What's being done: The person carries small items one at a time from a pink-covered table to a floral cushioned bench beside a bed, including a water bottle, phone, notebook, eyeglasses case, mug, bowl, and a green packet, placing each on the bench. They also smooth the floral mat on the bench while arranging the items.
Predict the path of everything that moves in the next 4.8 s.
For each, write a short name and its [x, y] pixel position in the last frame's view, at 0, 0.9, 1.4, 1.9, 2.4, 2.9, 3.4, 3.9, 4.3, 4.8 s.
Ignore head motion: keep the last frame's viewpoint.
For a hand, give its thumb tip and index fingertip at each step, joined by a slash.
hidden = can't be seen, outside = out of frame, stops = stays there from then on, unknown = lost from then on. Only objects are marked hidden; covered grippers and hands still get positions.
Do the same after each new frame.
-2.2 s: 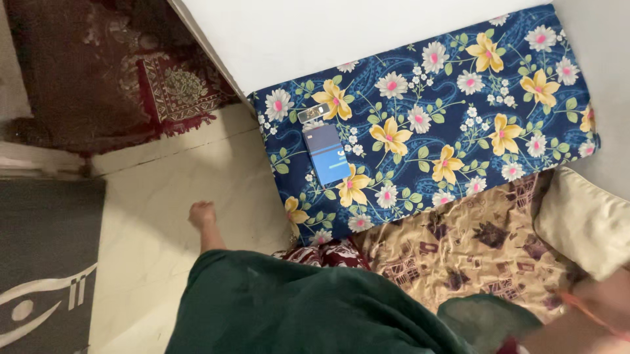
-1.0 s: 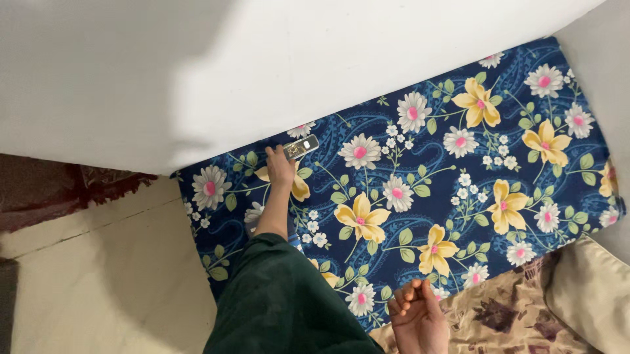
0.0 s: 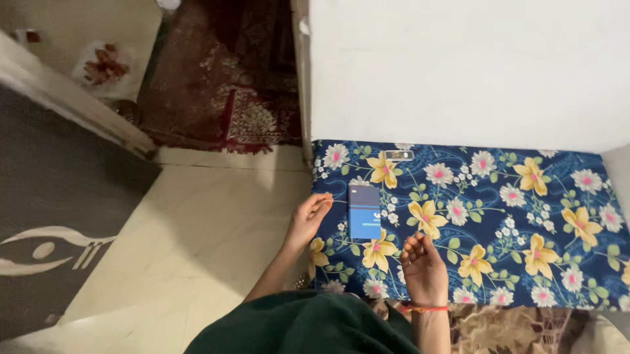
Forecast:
left hand: [329, 203]/[331, 195] [299, 273]/[300, 259] outside/[205, 351] outside outside outside outside outside outside outside
right hand: [430, 240]/[419, 236] [357, 248]/[339, 248] [262, 287]/[247, 289] outside outside outside outside outside outside outside

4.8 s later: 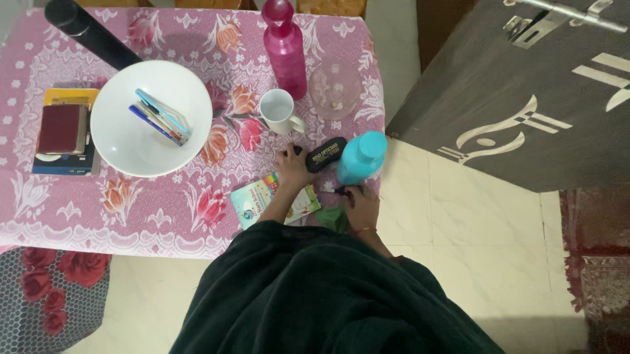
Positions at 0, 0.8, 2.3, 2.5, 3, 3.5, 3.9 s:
black eyeglasses case: [326, 154] [315, 151] outside outside outside outside outside
small black key: [342, 191] [349, 195] outside outside outside outside outside
left hand: [323, 177]/[309, 148] [313, 172]/[302, 148] outside outside outside outside outside
right hand: [341, 192]/[344, 184] [356, 197]/[357, 194] outside outside outside outside outside

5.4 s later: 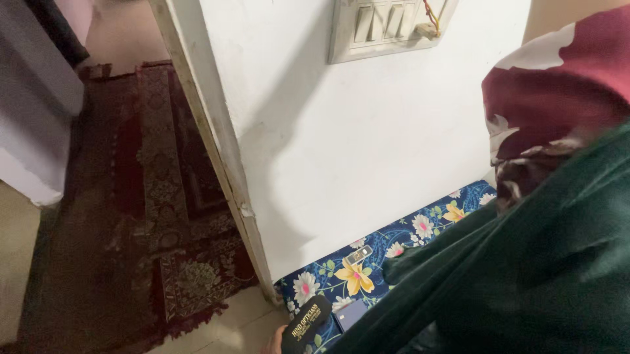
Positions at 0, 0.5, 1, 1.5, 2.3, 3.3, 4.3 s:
black eyeglasses case: [306, 324] [308, 318] [332, 308] outside outside [331, 276] [387, 264]
left hand: [305, 329]/[295, 306] [308, 341]/[291, 307] [327, 336]/[313, 306] outside outside [327, 271]/[320, 270] [380, 259]/[377, 257]

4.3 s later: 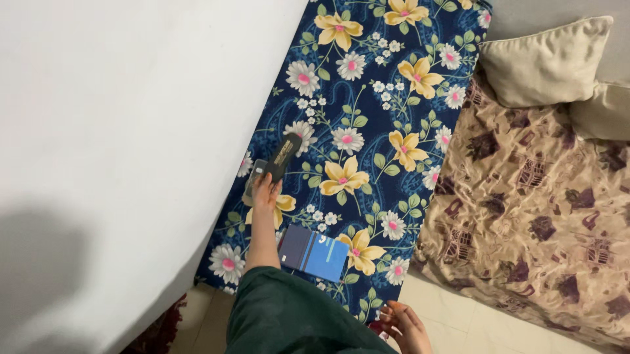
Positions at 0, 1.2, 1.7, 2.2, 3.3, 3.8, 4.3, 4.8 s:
black eyeglasses case: [282, 158] [364, 173] [368, 168] stops
left hand: [270, 160]/[266, 156] [357, 153]/[350, 144] [316, 244]/[313, 235] [290, 258]/[289, 250] outside outside outside outside
right hand: [397, 300]/[387, 298] outside outside unknown

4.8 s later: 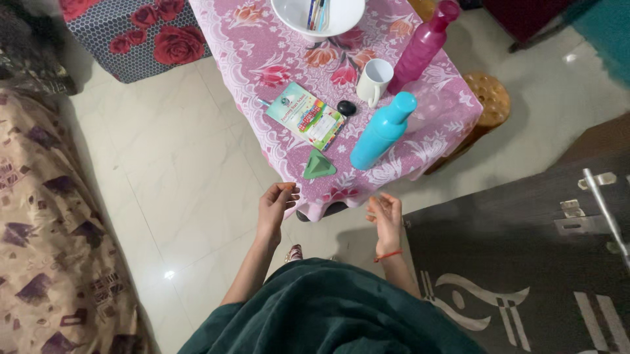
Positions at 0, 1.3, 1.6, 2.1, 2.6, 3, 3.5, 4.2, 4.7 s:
turquoise water bottle: [382, 133] [371, 145] [370, 138] [354, 139] [329, 177] [272, 258] outside outside outside
black oval earbud case: [346, 108] [350, 112] [343, 109] [294, 169] [244, 280] outside outside outside outside
left hand: [288, 189]/[294, 188] [352, 117]/[355, 112] [342, 124]/[345, 101] [303, 178]/[290, 159] [231, 286]/[234, 264] outside outside outside outside
right hand: [373, 199]/[382, 194] [362, 167]/[373, 133] [362, 162]/[371, 128] [351, 161]/[355, 123] [331, 205]/[326, 163] [288, 286]/[264, 253] outside outside outside

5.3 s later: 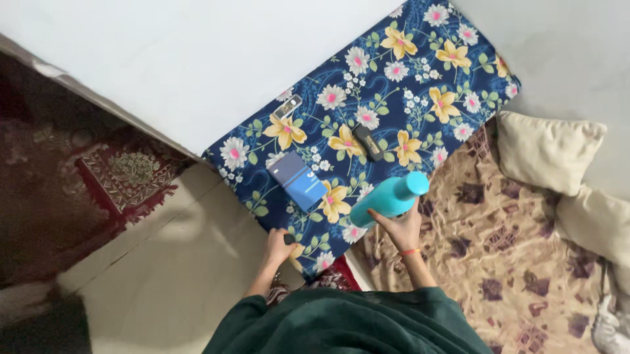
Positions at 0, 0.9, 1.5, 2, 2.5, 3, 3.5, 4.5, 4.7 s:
turquoise water bottle: [388, 200] [354, 41] [349, 52] [349, 52] [349, 52] [349, 52] [349, 52] hidden hidden
black oval earbud case: [289, 239] hidden hidden [346, 133] [352, 125] [350, 121] [350, 121] hidden hidden
left hand: [303, 239]/[292, 226] [307, 183]/[295, 177] [301, 193]/[293, 182] [354, 132]/[346, 121] [356, 123]/[345, 109] [234, 218]/[220, 216] [182, 323]/[179, 316] outside outside
right hand: [372, 211]/[404, 187] [336, 46]/[364, 21] [351, 81]/[381, 55] [374, 194]/[394, 168] [377, 184]/[395, 158] [465, 172]/[465, 177] [411, 218]/[399, 214] outside outside

